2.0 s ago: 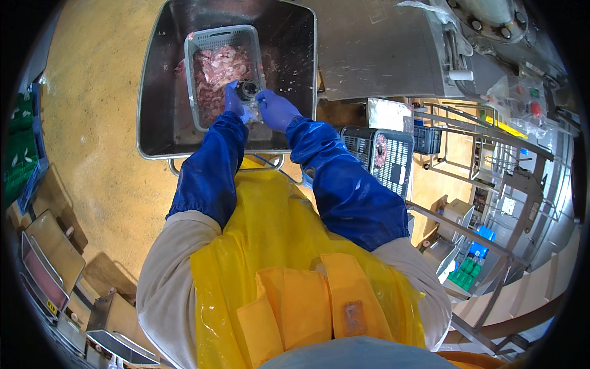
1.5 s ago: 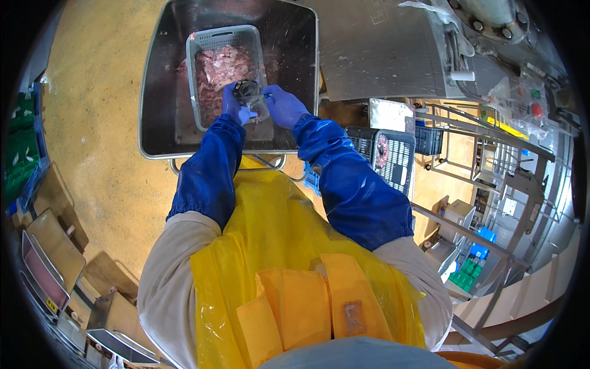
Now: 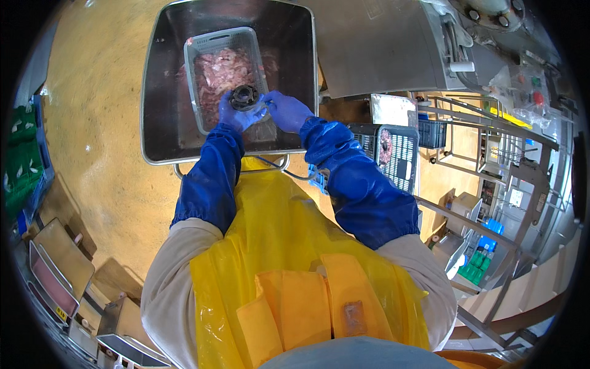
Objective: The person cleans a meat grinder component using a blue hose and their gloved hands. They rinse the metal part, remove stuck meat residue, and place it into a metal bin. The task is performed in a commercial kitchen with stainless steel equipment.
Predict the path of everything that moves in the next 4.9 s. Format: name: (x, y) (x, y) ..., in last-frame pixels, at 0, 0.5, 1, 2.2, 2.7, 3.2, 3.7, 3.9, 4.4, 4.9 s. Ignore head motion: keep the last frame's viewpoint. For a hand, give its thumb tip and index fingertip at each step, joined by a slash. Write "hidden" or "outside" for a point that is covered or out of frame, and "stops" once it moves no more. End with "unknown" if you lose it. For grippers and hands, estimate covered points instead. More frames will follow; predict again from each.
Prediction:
blue water hose: (293, 175) (295, 165) (394, 152) (373, 206) (370, 231) (375, 236) (379, 215) (380, 212) (383, 209) (376, 216)
dark round metal bushing: (243, 97) (250, 90) (325, 78) hidden hidden hidden hidden hidden hidden hidden
cross-shaped grinder blade: hidden hidden hidden (396, 176) (387, 182) (374, 182) (375, 181) (378, 183) (385, 186) (421, 183)
left hand: (232, 90)/(252, 87) (238, 83)/(266, 86) (317, 65)/(336, 71) (388, 154)/(395, 144) (369, 177)/(375, 175) (365, 174)/(364, 174) (364, 174)/(362, 170) (359, 170)/(358, 165) (371, 187)/(367, 181) (402, 173)/(402, 173)
right hand: (272, 100)/(271, 94) (271, 105)/(266, 99) (471, 86)/(471, 83) (391, 206)/(388, 203) (380, 218)/(378, 216) (381, 219)/(378, 217) (380, 217)/(378, 216) (380, 215)/(378, 213) (383, 213)/(381, 211) (392, 212)/(391, 208)

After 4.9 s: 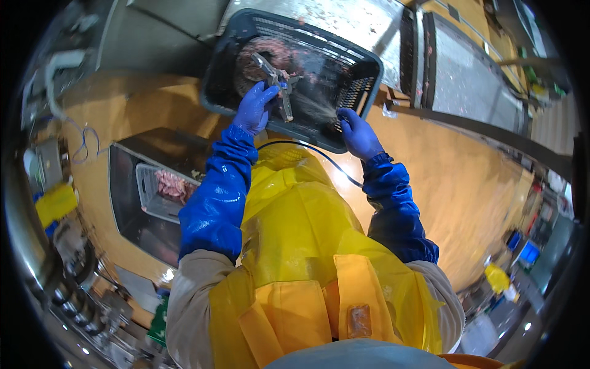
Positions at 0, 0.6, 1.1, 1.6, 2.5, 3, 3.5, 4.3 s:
blue water hose: (324, 156) (197, 226) (204, 235) (197, 241) (203, 244) (194, 253) (194, 252) (202, 242)
cross-shaped grinder blade: (278, 83) (160, 214) (153, 242) (150, 244) (145, 245) (153, 234) (156, 223) (146, 243)
left hand: (275, 87)/(281, 80) (174, 194)/(179, 194) (165, 224)/(170, 223) (163, 225)/(166, 224) (152, 226)/(148, 218) (166, 216)/(164, 208) (172, 204)/(173, 200) (154, 225)/(154, 217)
right hand: (343, 121)/(341, 112) (185, 210)/(181, 200) (144, 226)/(143, 217) (139, 231)/(140, 224) (155, 237)/(155, 229) (155, 238)/(152, 231) (157, 238)/(152, 231) (153, 226)/(151, 219)

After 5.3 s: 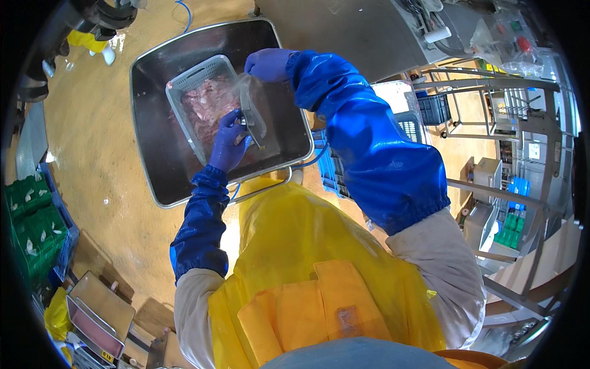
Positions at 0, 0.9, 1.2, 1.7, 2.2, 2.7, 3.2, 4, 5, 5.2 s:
blue water hose: (315, 159) (390, 170) (421, 126) (401, 94) (403, 81) (389, 112) (394, 211) (391, 226) (407, 224) (406, 225)
cross-shaped grinder blade: (249, 115) (365, 34) (386, 27) (372, 14) (393, 2) hidden hidden hidden hidden hidden
meat-covered perforated grinder plate: (386, 137) (386, 137) (386, 137) (386, 137) (386, 137) (386, 137) (386, 137) (383, 136) (374, 184) (374, 184)
left hand: (250, 136)/(249, 125) (363, 45)/(359, 38) (384, 33)/(378, 29) (367, 30)/(364, 23) (384, 1)/outside (384, 19)/(387, 13) (381, 141)/(385, 132) (376, 153)/(390, 141) (384, 184)/(383, 177) (382, 188)/(379, 183)
right hand: (253, 72)/(249, 70) (420, 124)/(417, 116) (444, 36)/(443, 30) (416, 3)/(418, 0) (434, 33)/(435, 29) (418, 156)/(416, 152) (409, 209)/(407, 205) (398, 222)/(397, 219) (415, 213)/(415, 212) (413, 216)/(412, 215)

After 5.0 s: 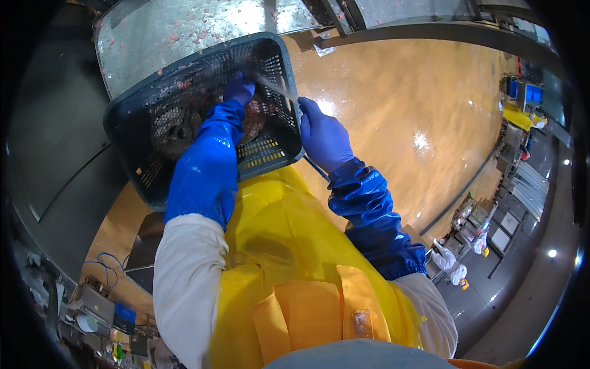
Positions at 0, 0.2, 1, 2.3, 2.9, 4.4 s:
blue water hose: (315, 168) (318, 166) (311, 178) (190, 236) (156, 160) (295, 193)
metal grinder shaft pin: (245, 76) (250, 70) (244, 95) (130, 208) (64, 281) hidden
coarse perforated grinder plate: (177, 131) (177, 131) (177, 131) (177, 131) (177, 131) (191, 121)
left hand: (251, 78)/(241, 72) (262, 65)/(254, 62) (222, 82)/(236, 72) (140, 210)/(121, 204) (62, 291)/(60, 283) (178, 107)/(167, 100)
right hand: (305, 117)/(306, 101) (311, 120)/(311, 105) (289, 121)/(287, 101) (161, 159)/(152, 147) (163, 162)/(148, 153) (297, 159)/(294, 145)

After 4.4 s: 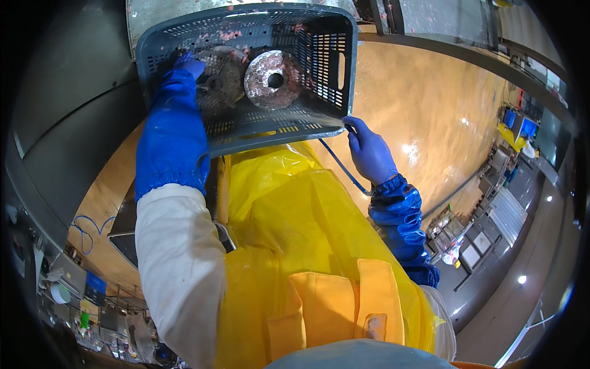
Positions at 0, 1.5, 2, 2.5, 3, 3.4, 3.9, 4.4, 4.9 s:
blue water hose: (343, 167) (349, 166) (352, 163) (348, 168) (345, 166) (344, 168) (344, 162) (299, 111) (284, 117)
coarse perforated grinder plate: (216, 79) (305, 33) (287, 28) stops
fine perforated grinder plate: hidden (201, 65) (219, 78) (209, 81) (220, 76) (221, 76) (221, 88) (218, 90) (204, 90)
left hand: (204, 62)/(190, 54) (294, 39)/(292, 31) (199, 66)/(181, 60) (266, 41)/(263, 32) (211, 66)/(205, 49) (206, 61)/(203, 53) (213, 84)/(192, 67) (222, 101)/(209, 90) (203, 95)/(197, 86)
right hand: (351, 134)/(349, 120) (357, 121)/(354, 108) (362, 111)/(359, 100) (356, 110)/(352, 98) (351, 119)/(349, 106) (355, 124)/(353, 111) (342, 121)/(340, 106) (303, 118)/(301, 105) (289, 126)/(287, 114)

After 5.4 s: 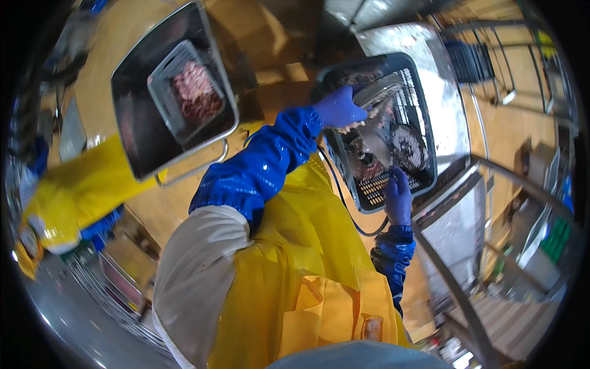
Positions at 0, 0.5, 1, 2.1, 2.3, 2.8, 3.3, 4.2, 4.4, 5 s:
blue water hose: (343, 198) (217, 157) (156, 113) (163, 125) (169, 133) (179, 133) (184, 114) (194, 158) (216, 167) (196, 165)
fine perforated grinder plate: (371, 98) (180, 123) (154, 126) (164, 132) (171, 127) (156, 125) (155, 133) (159, 121) (158, 124) (156, 139)
left hand: (361, 115)/(367, 109) (178, 125)/(180, 108) (157, 128)/(159, 116) (170, 125)/(175, 121) (173, 124)/(177, 121) (150, 125)/(158, 116) (145, 142)/(155, 130) (175, 132)/(173, 123) (178, 136)/(177, 123) (177, 147)/(170, 131)
right hand: (392, 179)/(392, 169) (228, 132)/(229, 119) (155, 118)/(163, 111) (163, 131)/(169, 122) (170, 139)/(175, 132) (178, 137)/(186, 133) (181, 115)/(190, 112) (164, 110)/(170, 107) (182, 114)/(189, 117) (180, 118)/(185, 125)

